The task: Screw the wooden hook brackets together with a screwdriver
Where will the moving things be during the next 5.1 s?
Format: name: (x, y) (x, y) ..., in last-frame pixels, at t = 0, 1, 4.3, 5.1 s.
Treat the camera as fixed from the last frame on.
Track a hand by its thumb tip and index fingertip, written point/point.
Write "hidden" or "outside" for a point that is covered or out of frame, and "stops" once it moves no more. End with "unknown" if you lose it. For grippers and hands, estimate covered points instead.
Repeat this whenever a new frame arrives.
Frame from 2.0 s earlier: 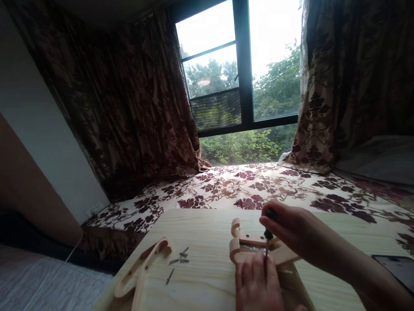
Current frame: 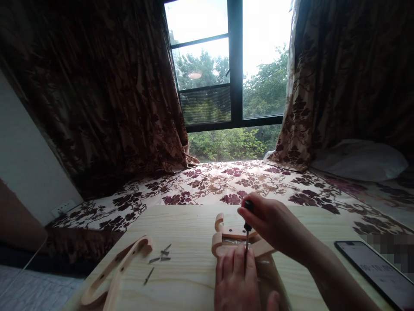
right hand: (241, 209)/(248, 215) (241, 215)/(242, 220) (244, 212)/(250, 221) (244, 219)/(244, 219)

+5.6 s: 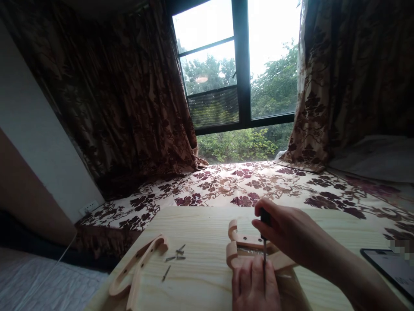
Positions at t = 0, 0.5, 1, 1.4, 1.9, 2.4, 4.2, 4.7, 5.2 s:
left hand: (266, 278)/(270, 262) (307, 308)/(270, 260) (265, 278)/(270, 262) (281, 283)/(271, 263) (308, 307)/(271, 263) (303, 302)/(269, 261) unknown
right hand: (258, 221)/(260, 220) (258, 219)/(263, 219) (259, 215)/(268, 228) (260, 216)/(271, 230) (259, 213)/(270, 227) (261, 220)/(266, 225) (261, 220)/(263, 225) (261, 223)/(268, 230) (261, 221)/(265, 226)

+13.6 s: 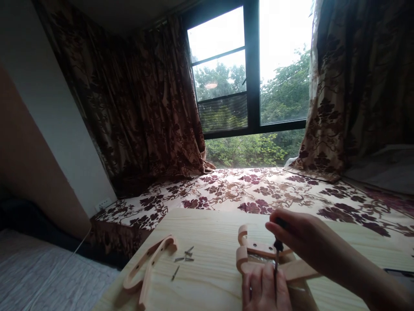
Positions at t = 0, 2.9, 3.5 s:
left hand: (271, 281)/(281, 273) (269, 283)/(281, 272) (302, 302)/(284, 271)

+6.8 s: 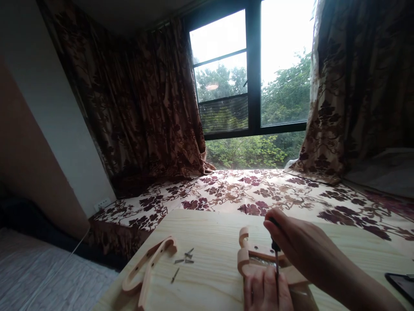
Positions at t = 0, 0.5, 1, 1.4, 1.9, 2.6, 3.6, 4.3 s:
left hand: (273, 285)/(285, 274) (271, 284)/(283, 275) (274, 284)/(282, 277) (279, 280)/(283, 275) (274, 288)/(284, 275) (302, 302)/(283, 273) outside/(284, 272) (306, 307)/(283, 272)
right hand: (268, 223)/(272, 231) (268, 223)/(271, 231) (268, 223)/(271, 230) (268, 222)/(272, 230) (269, 222)/(274, 231) (270, 224)/(275, 231) (272, 226)/(281, 232) (274, 229)/(277, 231)

